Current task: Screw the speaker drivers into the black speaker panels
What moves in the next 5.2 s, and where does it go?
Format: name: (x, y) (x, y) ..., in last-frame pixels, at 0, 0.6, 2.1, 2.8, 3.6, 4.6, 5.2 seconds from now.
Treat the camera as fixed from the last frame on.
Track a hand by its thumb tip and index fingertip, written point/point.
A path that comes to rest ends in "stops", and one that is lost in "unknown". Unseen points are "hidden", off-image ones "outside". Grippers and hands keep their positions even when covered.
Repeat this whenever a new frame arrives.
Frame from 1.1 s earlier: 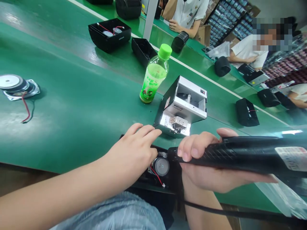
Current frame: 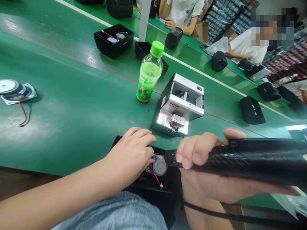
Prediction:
black electric screwdriver: (242, 158) (219, 148) hidden (270, 183) (215, 179) (214, 179) (208, 176)
black speaker panel with two drivers: (149, 166) (146, 166) (149, 159) (153, 156) stops
left hand: (154, 157)/(149, 157) (141, 185)/(147, 145) (125, 165)/(137, 137) (136, 165)/(140, 130) (137, 169)/(141, 130) stops

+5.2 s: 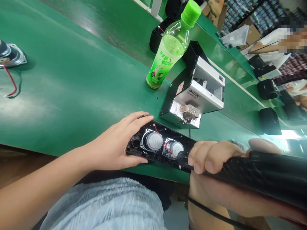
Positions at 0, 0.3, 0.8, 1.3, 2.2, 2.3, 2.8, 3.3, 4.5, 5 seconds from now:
black electric screwdriver: (249, 172) (249, 176) (259, 217) hidden outside outside outside outside (290, 106) (289, 107)
black speaker panel with two drivers: (162, 145) (162, 145) (163, 146) (168, 144) (163, 145) (162, 145) (164, 145) (168, 145) (164, 145) (164, 145)
left hand: (145, 157)/(153, 117) (145, 158)/(153, 117) (146, 161)/(153, 119) (149, 148)/(153, 143) (146, 144)/(154, 139) (145, 144)/(155, 139) (145, 143)/(156, 139) (169, 142)/(168, 149) (149, 144)/(154, 140) (150, 143)/(151, 141)

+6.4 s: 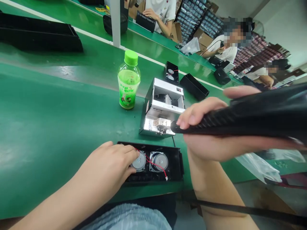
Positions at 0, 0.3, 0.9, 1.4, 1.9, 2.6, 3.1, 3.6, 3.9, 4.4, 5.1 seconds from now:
black electric screwdriver: (245, 116) (229, 99) (238, 168) (203, 178) (192, 180) (200, 172) (235, 155) (223, 104) (229, 163) (197, 179) (192, 179)
left hand: (130, 165)/(138, 159) (133, 165)/(137, 159) (134, 168)/(140, 158) (136, 168)/(139, 161) (137, 168)/(137, 164) (135, 167)/(139, 160) (133, 166)/(140, 156) (134, 166)/(140, 157) (133, 166)/(141, 157) (135, 168)/(140, 160) (136, 169)/(139, 164)

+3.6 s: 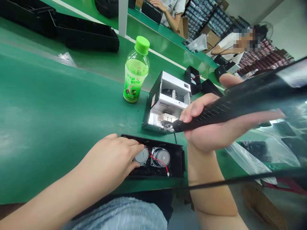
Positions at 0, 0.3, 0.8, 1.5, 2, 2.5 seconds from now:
black electric screwdriver: (242, 99) (246, 161) (209, 176) (202, 175) (200, 175) (203, 190)
left hand: (135, 160)/(142, 152) (135, 160)/(142, 151) (137, 162)/(142, 155) (138, 163)/(141, 158) stops

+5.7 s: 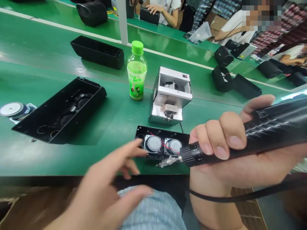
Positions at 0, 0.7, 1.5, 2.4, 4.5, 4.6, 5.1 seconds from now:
black electric screwdriver: (254, 133) (263, 112) (221, 64) (175, 96) (162, 110) (175, 104) (236, 59)
left hand: (153, 176)/(152, 145) (161, 127)/(164, 127) (148, 153)/(140, 121) (147, 158)/(149, 147) (141, 153)/(147, 145) (142, 153)/(147, 145) (144, 155)/(143, 134)
right hand: outside/(270, 101) outside/(287, 80) (267, 46)/(198, 54) (213, 77)/(163, 82) (159, 113)/(143, 102) (194, 109)/(162, 91) (272, 65)/(200, 63)

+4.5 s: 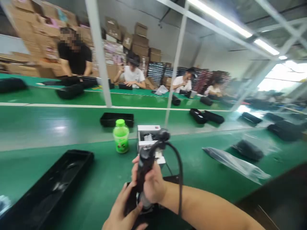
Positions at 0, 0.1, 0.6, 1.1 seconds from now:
black electric screwdriver: (145, 167) (151, 163) (170, 137) (167, 140)
left hand: (138, 219)/(142, 205) (138, 219)/(142, 205) (141, 221)/(135, 192) (143, 219)/(134, 187)
right hand: (143, 172)/(131, 164) (161, 165)/(142, 154) (181, 141)/(158, 136) (182, 141)/(161, 133)

